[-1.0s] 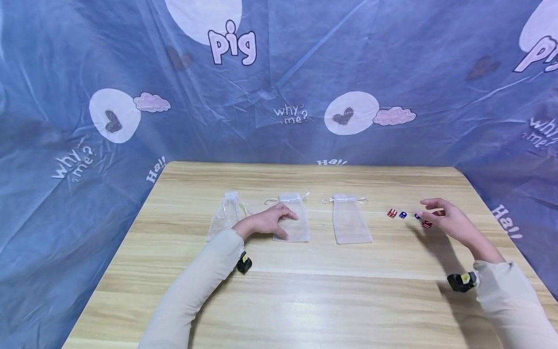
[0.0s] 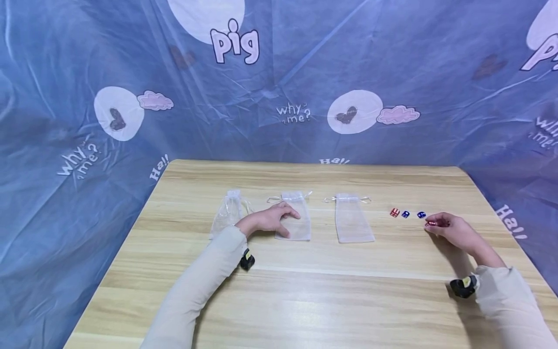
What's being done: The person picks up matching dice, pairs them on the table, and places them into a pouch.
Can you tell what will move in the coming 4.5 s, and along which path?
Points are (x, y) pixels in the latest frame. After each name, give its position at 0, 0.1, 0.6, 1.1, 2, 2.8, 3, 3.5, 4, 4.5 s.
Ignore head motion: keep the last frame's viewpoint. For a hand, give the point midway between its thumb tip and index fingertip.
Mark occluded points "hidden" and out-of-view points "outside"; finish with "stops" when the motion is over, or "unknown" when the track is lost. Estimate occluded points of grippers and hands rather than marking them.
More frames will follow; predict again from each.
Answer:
red die: (432, 223) (433, 224) (414, 232) (367, 254) (334, 273) stops
right hand: (434, 225) (436, 226) (418, 235) (375, 258) (337, 279) (383, 224) (394, 217) (400, 213) stops

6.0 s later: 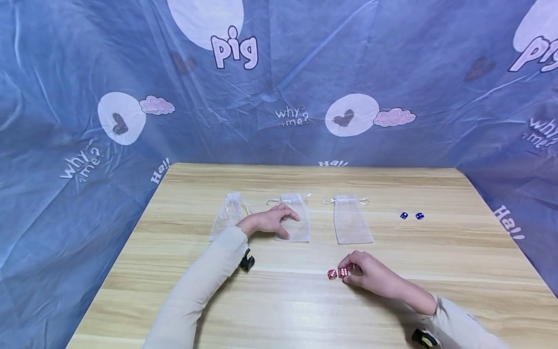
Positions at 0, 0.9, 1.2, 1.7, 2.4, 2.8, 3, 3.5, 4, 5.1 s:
left hand: (299, 232) (296, 222) (291, 208) (286, 203) (284, 209) (285, 211) (284, 207) (286, 198) (293, 209) (308, 218)
right hand: (347, 278) (352, 231) (340, 215) (308, 204) (304, 205) (304, 208) (304, 206) (307, 200) (311, 206) (311, 213)

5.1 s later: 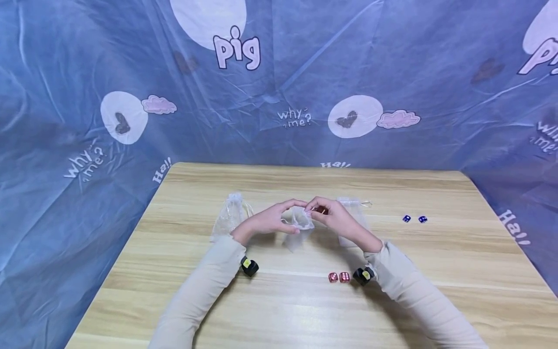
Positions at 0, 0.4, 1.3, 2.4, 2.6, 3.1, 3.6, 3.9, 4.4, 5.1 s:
red die: (344, 277) (344, 277) (344, 277) (319, 223) (313, 217) (308, 217) (309, 231) (310, 240) (303, 236) (305, 242)
sheer white drawstring pouch: (297, 227) (299, 227) (301, 230) (309, 234) (310, 235) (311, 237) (312, 238) (311, 238) (303, 234) (302, 232)
right hand: (313, 215) (313, 214) (348, 280) (326, 228) (320, 221) (315, 219) (315, 222) (317, 224) (332, 237) (339, 284)

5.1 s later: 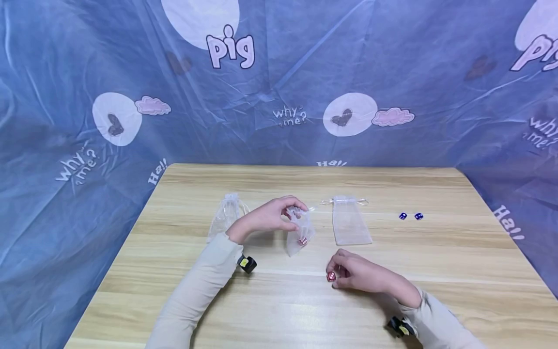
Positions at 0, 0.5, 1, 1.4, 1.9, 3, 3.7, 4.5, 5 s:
red die: (331, 276) (324, 250) (313, 222) (310, 230) (305, 240) (307, 246) (297, 239) (300, 240) (291, 236)
red die: (303, 241) (304, 243) (304, 244) (303, 245) (304, 245) (311, 253) (300, 244) (303, 246) (293, 241)
left hand: (307, 221) (313, 226) (318, 230) (319, 232) (319, 231) (304, 229) (285, 217) (295, 226) (289, 217)
right hand: (337, 284) (331, 257) (319, 226) (317, 225) (325, 224) (326, 228) (340, 224) (319, 230) (312, 228)

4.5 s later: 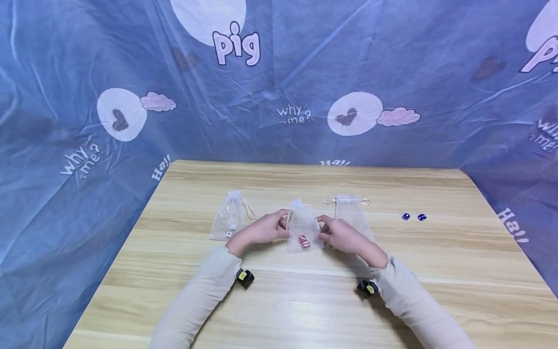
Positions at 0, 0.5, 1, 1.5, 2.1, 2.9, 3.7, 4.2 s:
red die: (303, 238) (293, 234) (286, 228) stops
red die: (305, 244) (295, 239) (289, 234) (289, 234) (289, 234) hidden hidden hidden
blue die: (422, 217) (422, 217) (422, 217) (422, 217) (422, 217) (424, 216) (424, 217) (407, 233)
sheer white drawstring pouch: (303, 228) (294, 223) (287, 215) stops
left hand: (297, 224) (291, 216) (280, 207) (299, 196) (344, 203) (362, 229) (360, 238) (360, 238)
right hand: (322, 229) (314, 227) (316, 220) (371, 201) (427, 200) (430, 218) (432, 220) (416, 237)

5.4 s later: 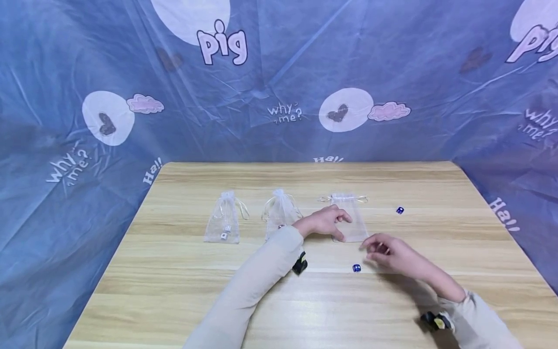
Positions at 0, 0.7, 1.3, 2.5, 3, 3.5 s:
blue die: (400, 210) (400, 210) (400, 211) (371, 257) (368, 262) (369, 262)
left hand: (355, 233) (355, 234) (355, 234) (355, 234) (355, 233) (352, 212)
right hand: (374, 254) (407, 208) (407, 213) (377, 261) (375, 267) (384, 218)

